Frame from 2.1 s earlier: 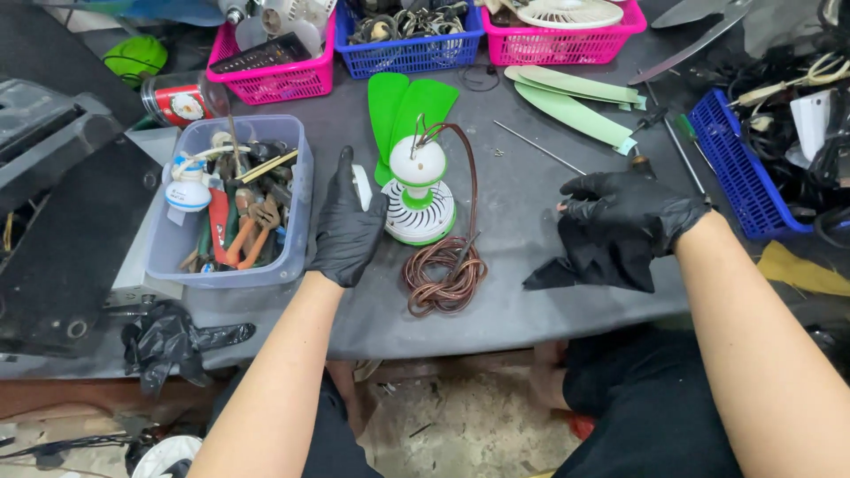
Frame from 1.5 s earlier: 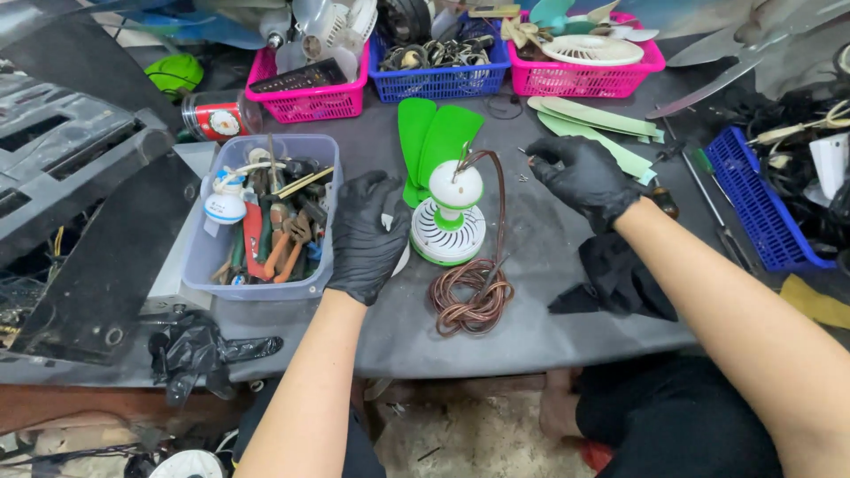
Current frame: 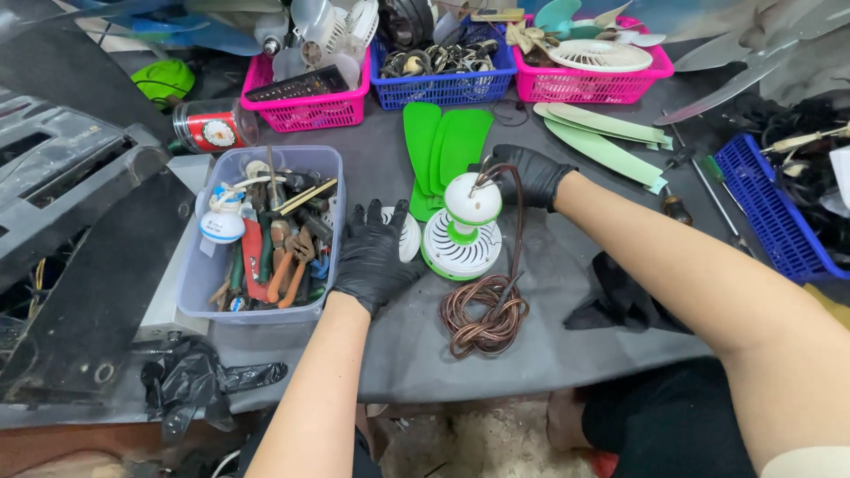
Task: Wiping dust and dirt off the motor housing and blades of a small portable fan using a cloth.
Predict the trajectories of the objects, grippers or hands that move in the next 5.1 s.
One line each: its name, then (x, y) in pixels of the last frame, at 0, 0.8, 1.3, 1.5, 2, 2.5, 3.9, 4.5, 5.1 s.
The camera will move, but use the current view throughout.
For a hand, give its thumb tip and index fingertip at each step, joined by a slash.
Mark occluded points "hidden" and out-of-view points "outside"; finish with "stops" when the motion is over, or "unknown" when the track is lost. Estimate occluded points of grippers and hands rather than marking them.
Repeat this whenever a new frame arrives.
green fan blade: (456, 150) (622, 92) (511, 240) (494, 226) (522, 240) (571, 286) (547, 269) (522, 264) (530, 262)
black cloth: (624, 300) (624, 300) (624, 300) (624, 300) (631, 292) (602, 271) (632, 253) (582, 269) (565, 273)
left hand: (423, 267)/(402, 202) (442, 250)/(448, 260) (473, 258)/(512, 243) (473, 238)/(507, 232) (460, 251)/(539, 280) (529, 274)/(565, 306) (476, 268)/(530, 293) (480, 256)/(507, 273) (487, 258)/(526, 282)
right hand: (474, 196)/(475, 189) (681, 94)/(680, 71) (520, 354)/(507, 333) (589, 319)/(572, 301) (626, 261)/(620, 249) (593, 220)/(597, 201) (512, 280)/(534, 277) (512, 301)/(510, 273) (512, 330)/(499, 305)

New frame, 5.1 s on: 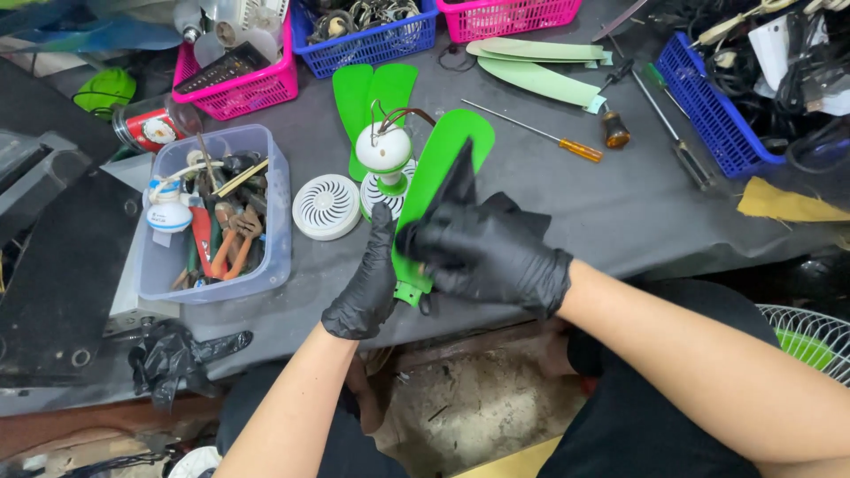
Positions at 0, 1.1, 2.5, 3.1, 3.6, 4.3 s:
green fan blade: (429, 197) (423, 176) (277, 238) (314, 246) (313, 245) (314, 224)
black cloth: (471, 202) (475, 215) (446, 225) (448, 245) (446, 237) (479, 188)
left hand: (395, 200)/(443, 218) (396, 220)/(423, 231) (336, 184)/(314, 177) (397, 205)/(362, 184) (393, 188)/(363, 183) (356, 195)/(363, 179)
right hand: (425, 263)/(402, 240) (493, 138)/(491, 122) (440, 151)/(437, 137) (445, 149)/(430, 159) (416, 161)/(408, 167) (486, 105)/(479, 103)

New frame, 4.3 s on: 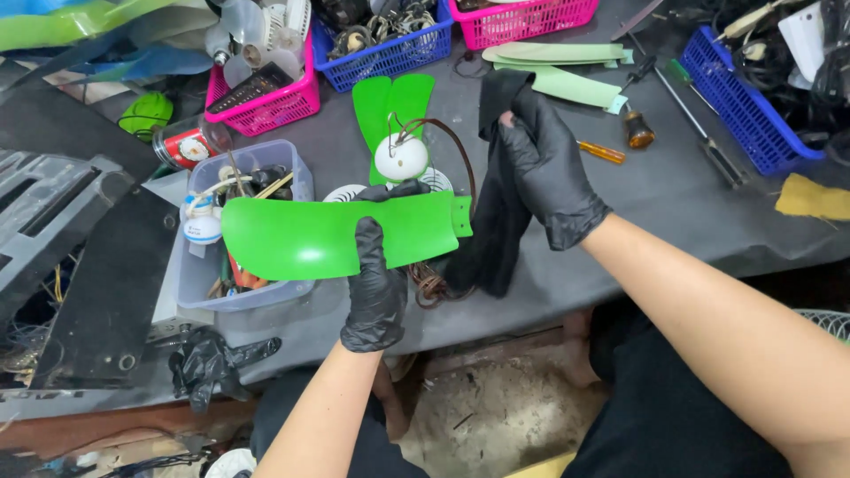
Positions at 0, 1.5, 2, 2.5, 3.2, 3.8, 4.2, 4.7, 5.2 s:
green fan blade: (339, 236) (447, 227) (430, 251) (440, 255) (429, 231) (465, 210) (490, 199) (487, 190) (469, 196)
black cloth: (497, 199) (501, 276) (435, 227) (492, 249) (469, 267) (513, 215) (542, 197) (463, 236) (436, 248)
left hand: (378, 208)/(385, 192) (402, 227)/(437, 223) (399, 218)/(424, 212) (413, 218)/(448, 228) (409, 215)/(434, 223) (473, 255)/(442, 193) (480, 264)/(481, 228) (419, 224)/(458, 212) (373, 221)/(430, 206)
right hand: (503, 117)/(497, 114) (442, 256)/(420, 268) (423, 264)/(440, 218) (444, 198)/(462, 187) (421, 307)/(431, 300) (497, 149)/(492, 151) (533, 116)/(534, 108) (455, 283)/(427, 270) (455, 262)/(442, 256)

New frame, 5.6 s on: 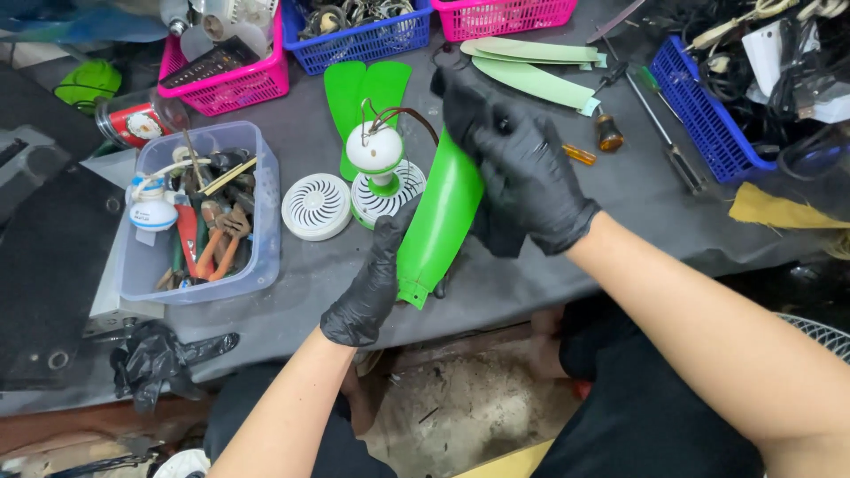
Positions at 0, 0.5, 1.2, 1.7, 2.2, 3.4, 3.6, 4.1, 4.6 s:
green fan blade: (445, 212) (452, 211) (455, 180) (452, 178) (425, 175) (458, 173) (435, 165) (352, 150) (303, 202)
black cloth: (478, 146) (497, 164) (430, 228) (412, 241) (419, 233) (522, 163) (504, 176) (441, 270) (470, 193)
left hand: (388, 217)/(438, 194) (384, 210)/(444, 196) (361, 205)/(431, 200) (350, 208)/(405, 192) (393, 204)/(409, 189) (446, 238)/(443, 203) (446, 220)/(426, 191) (412, 197)/(385, 173) (379, 203)/(345, 184)
right hand: (484, 163)/(459, 133) (480, 137)/(486, 135) (430, 272)/(415, 261) (423, 282)/(414, 263) (437, 260)/(417, 245) (541, 90)/(541, 85) (503, 114)/(505, 109) (415, 246)/(415, 217) (480, 147)/(472, 137)

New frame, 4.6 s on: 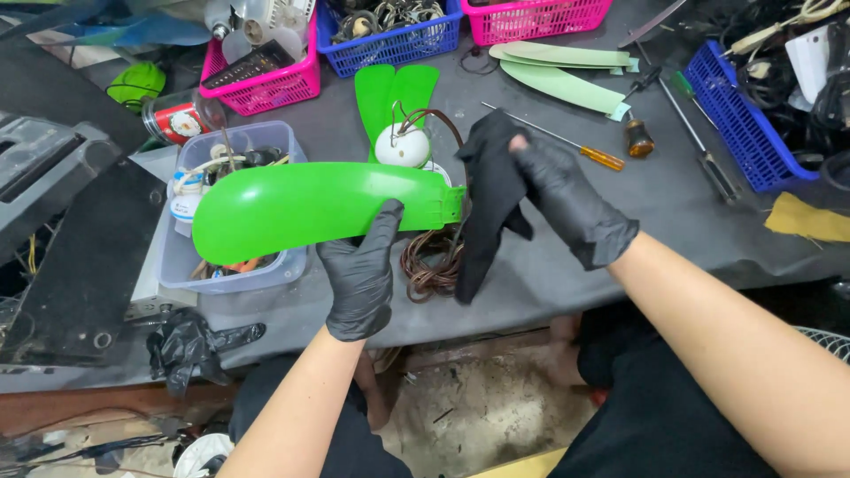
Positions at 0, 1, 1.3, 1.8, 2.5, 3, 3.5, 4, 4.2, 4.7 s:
green fan blade: (325, 203) (308, 179) (343, 166) (406, 170) (448, 198) (461, 205) (474, 221) (467, 216) (463, 187) (452, 196)
black cloth: (487, 197) (501, 204) (445, 218) (428, 232) (485, 176) (489, 154) (500, 156) (500, 157) (444, 233) (449, 225)
left hand: (398, 206)/(365, 186) (414, 207)/(397, 186) (426, 223)/(433, 209) (396, 226)/(447, 212) (362, 211)/(437, 196) (368, 237)/(420, 228) (381, 250)/(428, 245) (387, 242)/(436, 241) (385, 215)/(447, 215) (367, 209)/(433, 206)
right hand: (498, 151)/(490, 141) (493, 136)/(492, 148) (436, 245)/(443, 206) (443, 249)/(423, 236) (484, 194)/(464, 170) (491, 172)/(475, 162) (498, 171)/(485, 148) (499, 180)/(487, 166) (461, 254)/(447, 241) (462, 238)/(450, 221)

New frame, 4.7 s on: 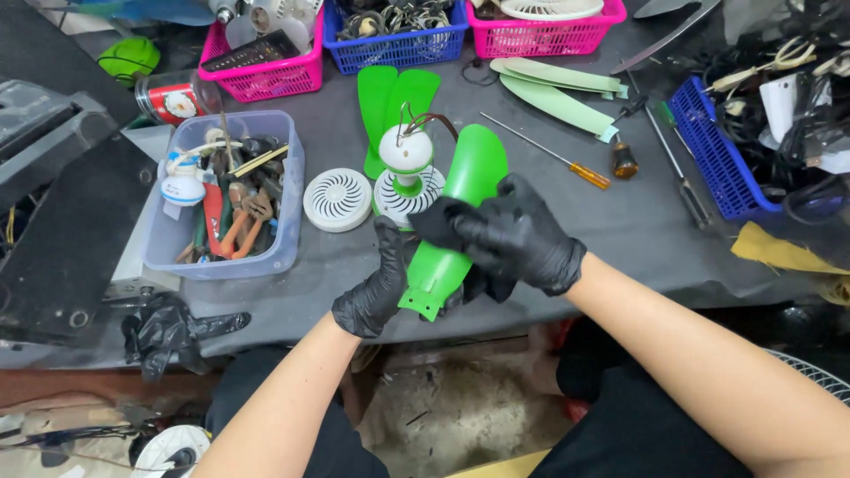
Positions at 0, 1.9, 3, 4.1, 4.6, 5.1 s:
green fan blade: (458, 202) (472, 219) (491, 182) (486, 202) (477, 202) (464, 222)
black cloth: (454, 230) (509, 167) (578, 149) (523, 224) (512, 212) (494, 207)
left hand: (375, 206)/(438, 210) (442, 244)/(470, 264) (473, 249)/(482, 228) (460, 256)/(477, 220) (443, 240)/(453, 213) (442, 226)/(466, 209)
right hand: (466, 243)/(456, 226) (513, 167)/(507, 145) (626, 96)/(608, 81) (502, 158)/(524, 164) (479, 174)/(498, 177) (463, 198)/(483, 200)

